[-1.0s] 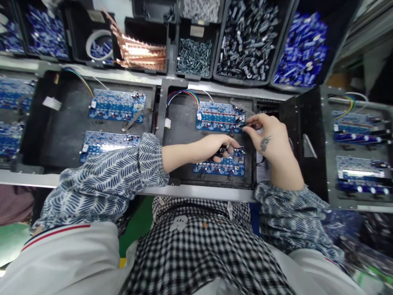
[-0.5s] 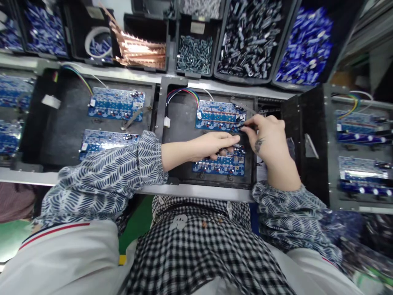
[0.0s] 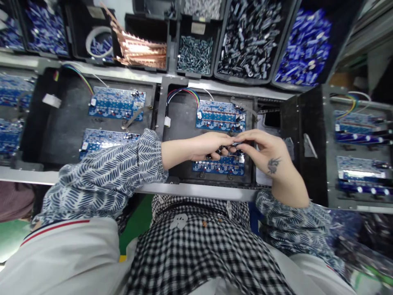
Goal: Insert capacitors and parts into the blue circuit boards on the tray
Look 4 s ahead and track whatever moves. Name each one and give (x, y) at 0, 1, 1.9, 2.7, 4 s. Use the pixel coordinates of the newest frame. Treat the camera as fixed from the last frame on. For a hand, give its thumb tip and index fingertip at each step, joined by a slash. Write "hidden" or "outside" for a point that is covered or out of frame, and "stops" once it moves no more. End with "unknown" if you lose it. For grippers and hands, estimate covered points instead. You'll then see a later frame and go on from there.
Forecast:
bunch of black capacitors: (220, 152) (222, 150) (212, 178) (223, 178) (221, 197)
black capacitor: (236, 143) (246, 124) (245, 128) (245, 128) (246, 131)
black capacitor: hidden hidden hidden (230, 166) (237, 161)
left hand: (235, 144)/(236, 145) (239, 132)/(234, 145) (221, 164)/(229, 171) (229, 161)/(231, 167) (235, 189)/(231, 190)
right hand: (239, 141)/(235, 138) (245, 127)/(242, 123) (248, 129)/(250, 130) (247, 130)/(248, 130) (238, 166)/(233, 160)

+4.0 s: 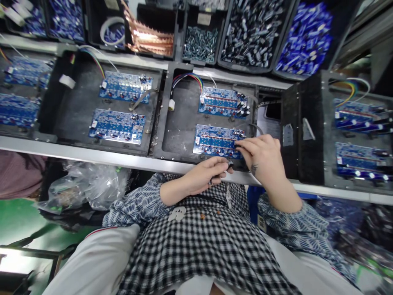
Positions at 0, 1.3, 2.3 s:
bunch of black capacitors: (220, 174) (217, 183) hidden
black capacitor: (230, 167) (237, 166) (250, 152)
left hand: (233, 165)/(230, 167) (231, 168)/(230, 175) (261, 103)/(255, 116)
right hand: (238, 149)/(233, 144) (240, 165)/(238, 162) (251, 152)/(248, 149)

